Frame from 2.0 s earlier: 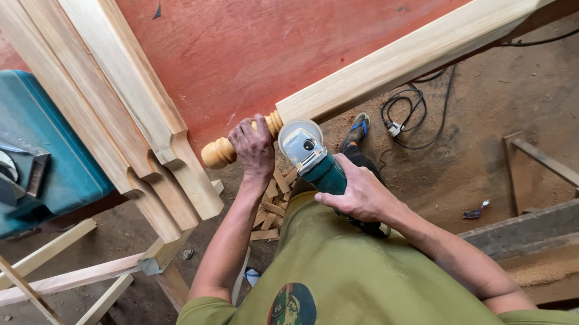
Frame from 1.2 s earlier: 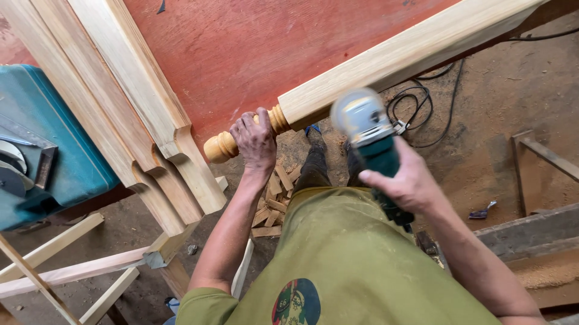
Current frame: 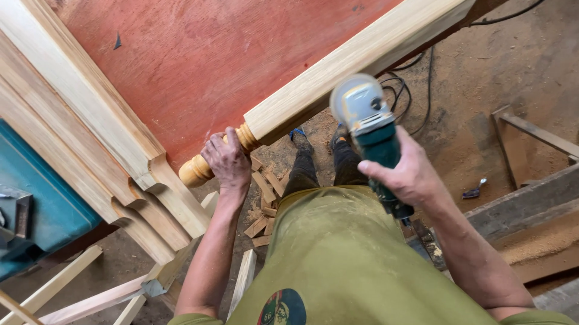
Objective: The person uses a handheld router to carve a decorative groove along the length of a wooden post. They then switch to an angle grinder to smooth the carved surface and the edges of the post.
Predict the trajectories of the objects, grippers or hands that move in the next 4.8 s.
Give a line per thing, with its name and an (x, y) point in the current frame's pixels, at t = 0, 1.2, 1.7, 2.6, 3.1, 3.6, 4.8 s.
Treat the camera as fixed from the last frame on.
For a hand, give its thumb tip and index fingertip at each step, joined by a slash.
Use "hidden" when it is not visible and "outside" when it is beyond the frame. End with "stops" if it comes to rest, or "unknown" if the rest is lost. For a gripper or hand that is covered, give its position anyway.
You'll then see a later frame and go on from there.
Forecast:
teal angle grinder: (376, 143) (396, 127) (296, 169) (315, 155) (304, 157) (297, 161) (409, 126)
left hand: (232, 146)/(231, 137) (231, 145)/(230, 140) (230, 146)/(229, 135) (226, 148)/(229, 133) (226, 147)/(228, 132) (225, 152)/(224, 129) (245, 147)/(230, 142)
right hand: (358, 165)/(376, 139) (374, 145)/(393, 120) (287, 194)/(297, 160) (300, 179)/(313, 148) (292, 178)/(302, 147) (287, 186)/(295, 152) (401, 148)/(402, 120)

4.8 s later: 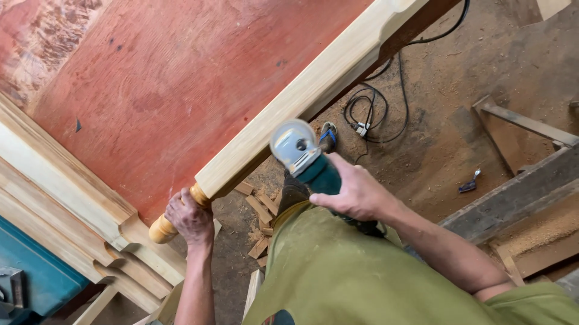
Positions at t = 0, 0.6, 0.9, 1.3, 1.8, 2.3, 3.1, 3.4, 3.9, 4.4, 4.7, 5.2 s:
teal angle grinder: (319, 175) (373, 131) (435, 89) (477, 97) (429, 132) (307, 186) (308, 183) (347, 154) (416, 108) (409, 107) (359, 140) (288, 189)
left hand: (204, 194)/(188, 193) (200, 198)/(187, 196) (205, 197)/(189, 193) (205, 205)/(191, 183) (200, 198)/(178, 189) (190, 191)/(183, 186) (189, 195)/(181, 192) (189, 196)/(180, 193) (190, 194)/(181, 192) (196, 192)/(181, 190) (196, 195)/(180, 191) (192, 195)/(180, 190)
right hand: (310, 200)/(318, 167) (362, 151)/(369, 126) (414, 106)/(425, 85) (458, 109)/(464, 98) (409, 149)/(418, 129) (291, 210)/(304, 177) (294, 205)/(303, 172) (332, 172)/(342, 145) (392, 124)/(402, 104) (384, 122)/(397, 104) (343, 160)/(356, 135) (277, 214)/(288, 179)

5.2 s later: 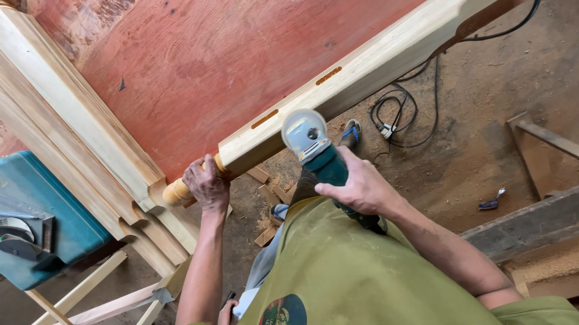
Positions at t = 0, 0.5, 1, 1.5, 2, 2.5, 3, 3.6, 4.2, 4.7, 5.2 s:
teal angle grinder: (327, 167) (290, 183) (363, 143) (305, 170) (342, 149) (294, 173) (256, 189) (330, 150) (437, 94) (493, 63) (396, 114)
wooden post with turned end and slots: (335, 88) (333, 87) (329, 85) (332, 84) (328, 85) (328, 84) (333, 82) (329, 82) (321, 88) stops
left hand: (219, 168)/(209, 160) (219, 166)/(208, 158) (225, 164)/(208, 156) (223, 166)/(209, 157) (223, 165)/(208, 157) (223, 166)/(208, 156) (217, 167)/(211, 158) (223, 165)/(208, 156) (227, 175)/(207, 157) stops
right hand: (316, 189)/(327, 158) (281, 206)/(290, 173) (340, 162)/(356, 135) (294, 194)/(305, 161) (326, 166)/(341, 138) (283, 196)/(294, 162) (249, 212)/(259, 179) (319, 168)/(332, 142) (419, 108)/(432, 89) (469, 73)/(485, 58) (382, 129)/(391, 106)

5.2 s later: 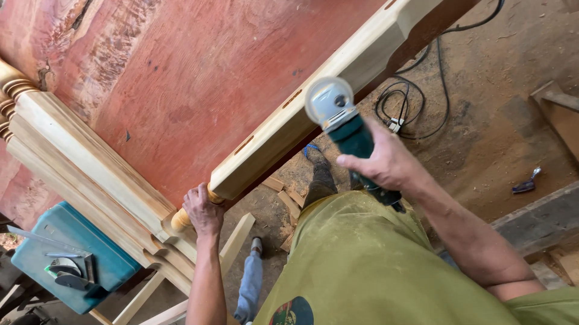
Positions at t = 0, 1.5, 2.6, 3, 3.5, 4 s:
teal angle grinder: (352, 140) (429, 101) (310, 184) (362, 151) (322, 171) (332, 164)
right hand: (337, 159)/(349, 130) (401, 118)/(421, 96) (301, 210)/(313, 175) (343, 166)/(363, 140) (314, 194)/(324, 164) (317, 190)/(332, 157)

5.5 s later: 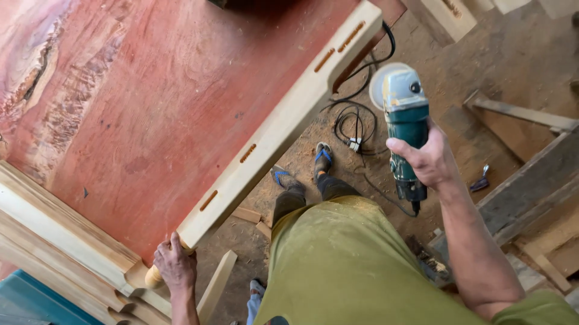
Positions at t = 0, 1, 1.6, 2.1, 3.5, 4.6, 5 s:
teal angle grinder: (405, 128) (399, 143) (381, 125) (398, 118) (407, 101) (387, 99) (447, 78)
wooden post with turned end and slots: (262, 149) (257, 144) (258, 145) (259, 146) (256, 140) stops
left hand: (190, 253)/(174, 234) (266, 158)/(260, 116) (262, 161)/(254, 119) (275, 157)/(262, 112) (264, 162)/(260, 106) (269, 149)/(260, 97) (255, 160)/(257, 109)
right hand: (389, 142)/(399, 126) (376, 159)/(391, 144) (366, 141)/(377, 118) (386, 135)/(395, 114) (393, 115)/(402, 97) (374, 111)/(383, 92) (424, 95)/(440, 77)

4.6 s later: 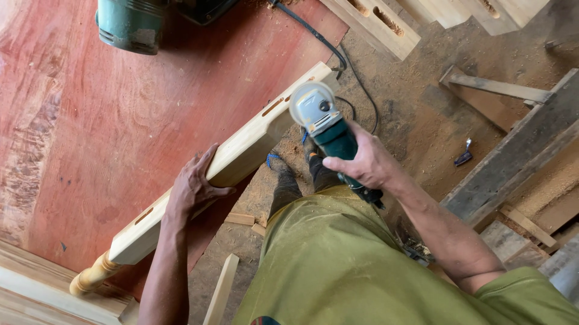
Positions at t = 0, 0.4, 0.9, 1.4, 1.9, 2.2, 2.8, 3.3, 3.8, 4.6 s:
teal angle grinder: (335, 143) (393, 115) (384, 139) (347, 135) (314, 183) (331, 221) (368, 172) (300, 185) (224, 238) (223, 251)
wooden post with turned end and slots: (222, 170) (227, 168) (226, 160) (222, 149) (222, 149) (212, 165) (163, 203) (216, 175) (186, 224) (186, 224)
left hand: (233, 192)/(215, 141) (224, 199)/(215, 152) (208, 174)/(203, 148) (229, 185)/(172, 187) (330, 229)/(325, 231) (241, 216)/(185, 192) (168, 266)/(120, 265) (197, 219)/(175, 208) (250, 297)/(249, 293) (229, 272)/(227, 240)
right hand: (322, 161)/(332, 132) (371, 136)/(387, 111) (367, 154)/(378, 141) (336, 153)/(344, 146) (307, 191)/(310, 165) (341, 238)/(317, 211) (363, 204)/(358, 152) (295, 195)/(291, 179) (219, 230)/(229, 223) (210, 269)/(222, 248)

